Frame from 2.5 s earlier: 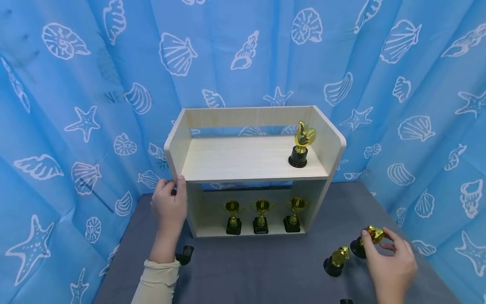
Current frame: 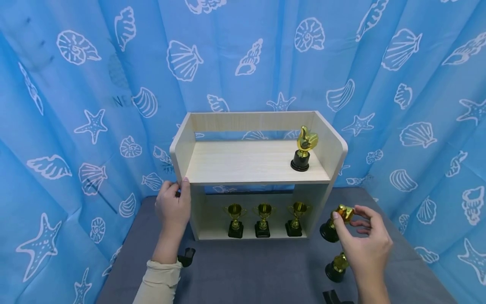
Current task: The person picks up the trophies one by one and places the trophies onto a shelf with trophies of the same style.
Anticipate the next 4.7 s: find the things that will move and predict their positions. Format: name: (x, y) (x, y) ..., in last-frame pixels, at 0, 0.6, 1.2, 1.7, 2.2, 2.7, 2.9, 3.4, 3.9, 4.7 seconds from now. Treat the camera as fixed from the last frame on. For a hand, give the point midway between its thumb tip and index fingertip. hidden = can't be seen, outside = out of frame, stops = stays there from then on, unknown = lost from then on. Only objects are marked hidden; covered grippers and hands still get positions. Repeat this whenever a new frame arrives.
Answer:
gold thumbs-up trophy with round black base: (336, 223) (333, 223) (328, 219) (322, 215) (319, 212) (317, 207) (314, 205) (311, 203) (311, 200) (307, 194)
right hand: (350, 211) (347, 210) (342, 206) (334, 202) (330, 200) (328, 194) (324, 193) (320, 190) (321, 186) (317, 179)

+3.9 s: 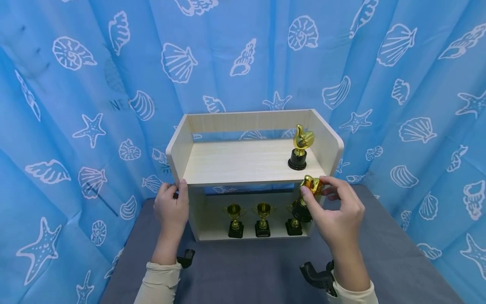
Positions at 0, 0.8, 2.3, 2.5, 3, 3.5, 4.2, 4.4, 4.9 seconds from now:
gold thumbs-up trophy with round black base: (307, 198) (303, 193) (287, 167) (286, 165) (280, 159) (275, 157) (272, 155) stops
right hand: (317, 184) (312, 177) (295, 151) (294, 149) (289, 143) (283, 142) (279, 140) stops

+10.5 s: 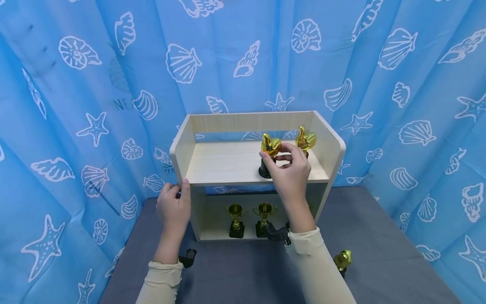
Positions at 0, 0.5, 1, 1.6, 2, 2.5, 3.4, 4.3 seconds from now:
right hand: (274, 149) (274, 151) (275, 153) (275, 157) (276, 163) (280, 171) (289, 190) (308, 215)

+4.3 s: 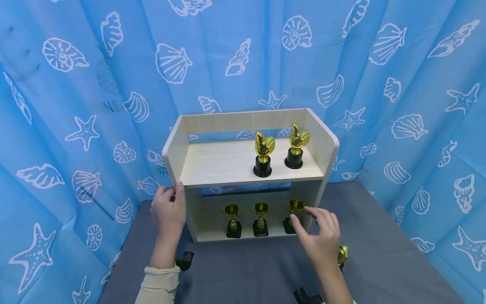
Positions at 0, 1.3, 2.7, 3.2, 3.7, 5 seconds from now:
right hand: (304, 213) (318, 224) (333, 238) (335, 241) (336, 242) (341, 248)

